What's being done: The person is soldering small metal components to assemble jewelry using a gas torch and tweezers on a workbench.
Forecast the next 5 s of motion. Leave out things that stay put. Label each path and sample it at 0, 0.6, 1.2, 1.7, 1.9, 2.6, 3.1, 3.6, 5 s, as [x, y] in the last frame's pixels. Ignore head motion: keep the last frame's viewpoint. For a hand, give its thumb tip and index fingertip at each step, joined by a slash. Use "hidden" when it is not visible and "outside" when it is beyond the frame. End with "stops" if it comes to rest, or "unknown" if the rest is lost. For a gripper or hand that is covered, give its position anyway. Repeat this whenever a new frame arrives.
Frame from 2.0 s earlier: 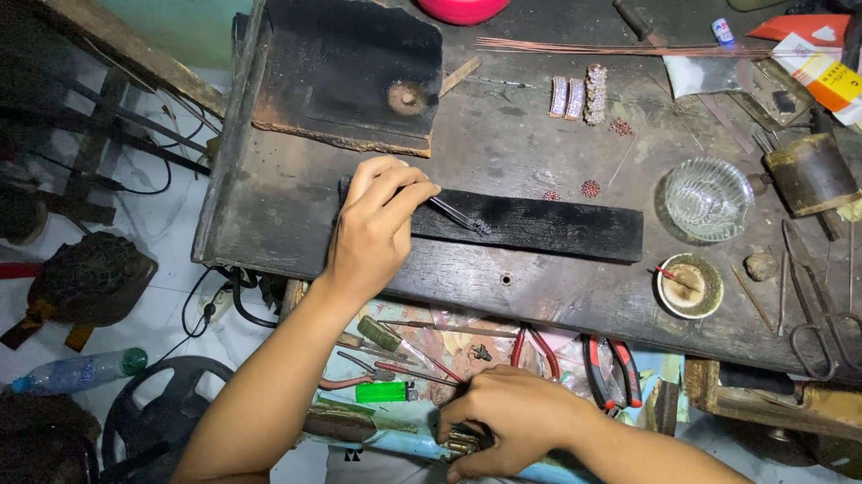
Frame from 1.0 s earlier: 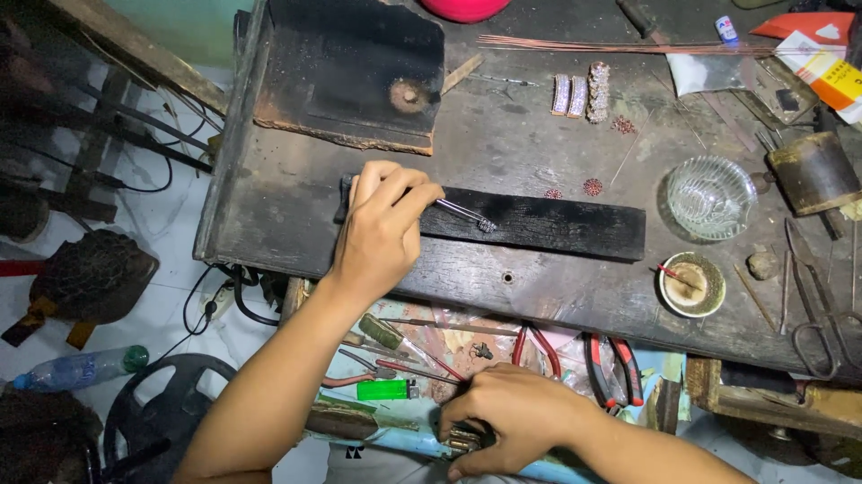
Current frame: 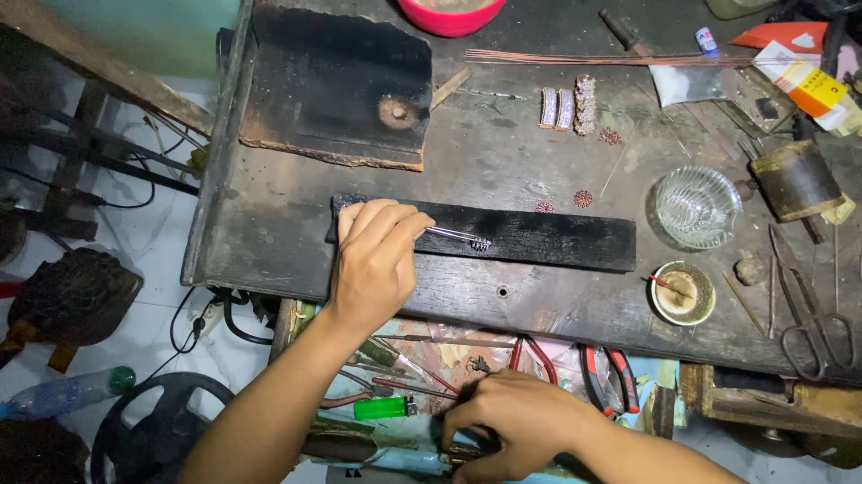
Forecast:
metal tweezers: [439, 231] [441, 232] [439, 235] [439, 233] [436, 232] [488, 291] [411, 249] [417, 250] [456, 309]
ribbed clear glass dish: [696, 207] [696, 207] [696, 207] [696, 207] [696, 207] [696, 207] [711, 206] [694, 235] [516, 297]
left hand: [418, 233]/[429, 222] [415, 234]/[429, 222] [415, 238]/[426, 223] [411, 239]/[425, 223] [410, 238]/[424, 223] [470, 300]/[490, 291] [412, 256]/[409, 245] [426, 257]/[415, 237] [462, 316]/[461, 307]
right hand: [463, 482]/[461, 450] [466, 475]/[455, 446] [463, 479]/[455, 449] [462, 483]/[457, 448] [462, 483]/[458, 449] [642, 336]/[662, 290] [680, 242]/[747, 166] [664, 280]/[757, 178] [496, 338]/[552, 261]

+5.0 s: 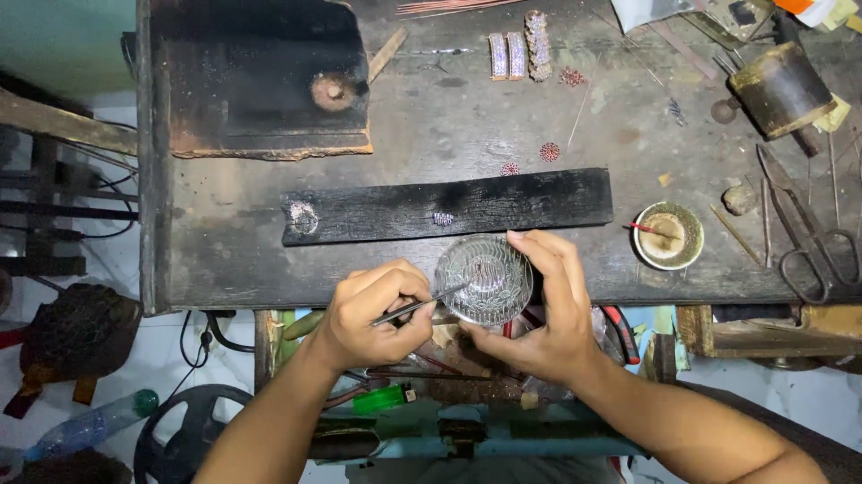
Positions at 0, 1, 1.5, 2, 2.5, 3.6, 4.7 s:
metal tweezers: [419, 304] [421, 304] [421, 303] [420, 304] [388, 285] [377, 245] [383, 247]
ribbed clear glass dish: [483, 280] [482, 283] [483, 283] [483, 283] [508, 286] [669, 133] [662, 133]
left hand: [428, 309]/[422, 302] [428, 309]/[427, 300] [430, 309]/[428, 300] [427, 309]/[426, 302] [399, 293]/[395, 282] [388, 250]/[383, 240] [398, 251]/[391, 240]
right hand: [471, 324]/[514, 236] [469, 323]/[508, 240] [468, 324]/[507, 240] [468, 324]/[507, 242] [492, 329]/[548, 232] [641, 173]/[749, 78] [410, 340]/[413, 265]

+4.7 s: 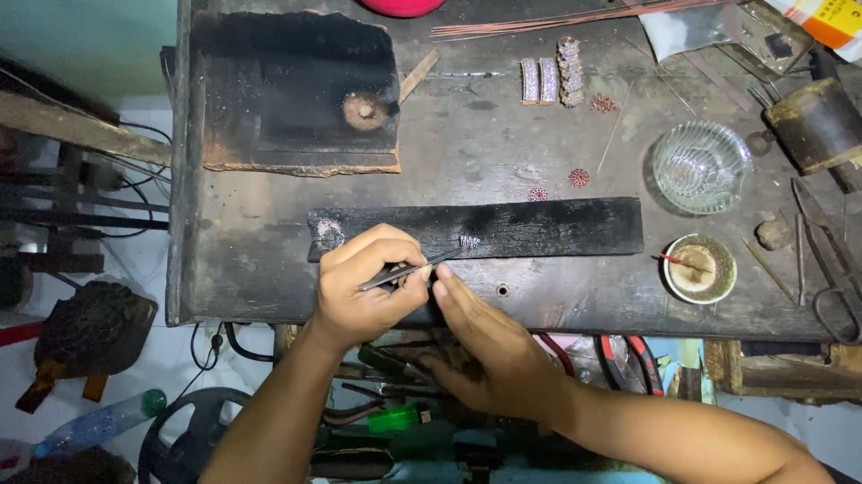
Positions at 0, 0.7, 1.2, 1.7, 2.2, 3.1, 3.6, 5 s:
metal tweezers: [408, 269] [409, 269] [409, 269] [409, 269] [409, 269] [410, 269] [408, 275] [454, 324]
left hand: [422, 273]/[417, 262] [427, 272]/[419, 261] [426, 272]/[420, 262] [426, 271]/[420, 260] [424, 273]/[418, 263] [424, 272]/[418, 261] [424, 277]/[418, 269] [97, 303]/[94, 290]
right hand: [430, 362]/[436, 288] [430, 364]/[429, 285] [427, 366]/[429, 284] [426, 364]/[430, 285] [427, 363]/[429, 286] [427, 363]/[429, 285] [425, 365]/[428, 293] outside/[447, 458]

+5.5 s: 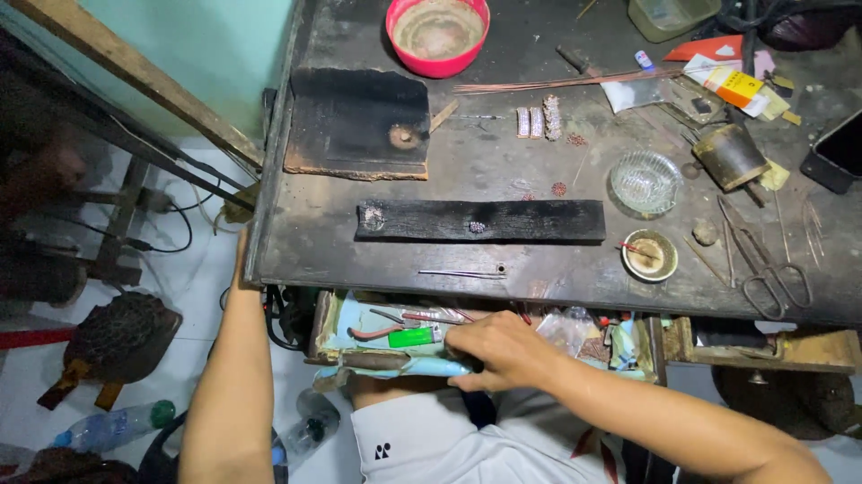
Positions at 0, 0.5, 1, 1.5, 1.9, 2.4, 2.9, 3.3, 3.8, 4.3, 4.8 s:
metal tweezers: [461, 273] [461, 273] [461, 273] [461, 273] [461, 273] [461, 273] [461, 273] [461, 273] [474, 297] [540, 306] [538, 240]
gas torch with bent nozzle: hidden [128, 282] [435, 318] [509, 337] [511, 335] [496, 346] [440, 328] [439, 322] [452, 324] [449, 323] [450, 315]
green lighter: [414, 337] [414, 337] [414, 337] [423, 344] [457, 317] [463, 310] [388, 314] stops
left hand: [240, 215]/[242, 204] [183, 320]/[186, 320] [400, 371]/[406, 353] [415, 351]/[415, 340] [458, 296]/[474, 308] [454, 290]/[473, 325] [434, 383]/[429, 360] [439, 383]/[429, 360] [453, 386]/[444, 363] [445, 377]/[438, 360] [447, 373]/[436, 357]
right hand: [456, 383]/[464, 352] [430, 383]/[432, 350] [444, 396]/[438, 352] [495, 415]/[512, 365] [495, 420]/[517, 366] [478, 427]/[497, 367] [440, 424]/[443, 354] [446, 322]/[449, 262] [460, 315]/[461, 289] [524, 340]/[545, 322] [555, 256]/[557, 249]

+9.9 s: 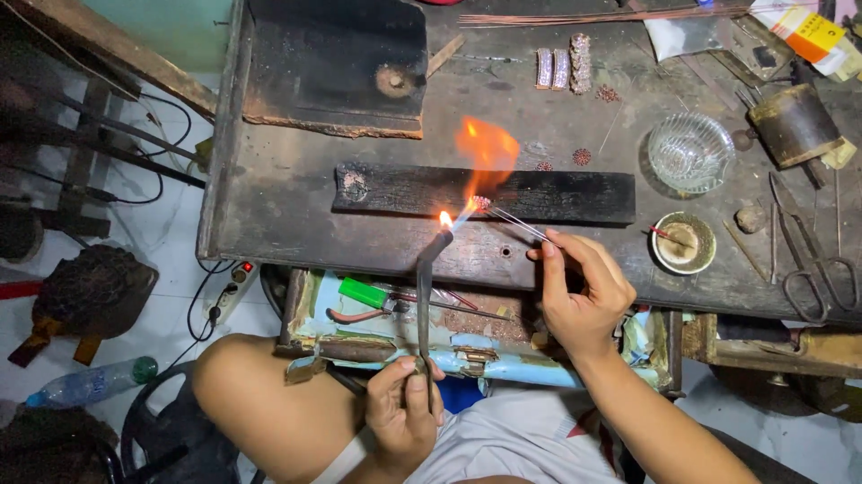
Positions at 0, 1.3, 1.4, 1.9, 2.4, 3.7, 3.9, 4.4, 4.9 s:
gas torch with bent nozzle: [423, 313] [430, 307] [430, 306] [427, 307] [432, 307] [433, 305] [433, 303] [366, 279] outside
left hand: [421, 382]/[409, 366] [423, 374]/[412, 360] [423, 374]/[412, 359] [422, 374]/[410, 359] [424, 374]/[413, 358] [426, 371]/[417, 352] [426, 370]/[416, 351] [376, 356]/[358, 339] [28, 162]/[12, 127]

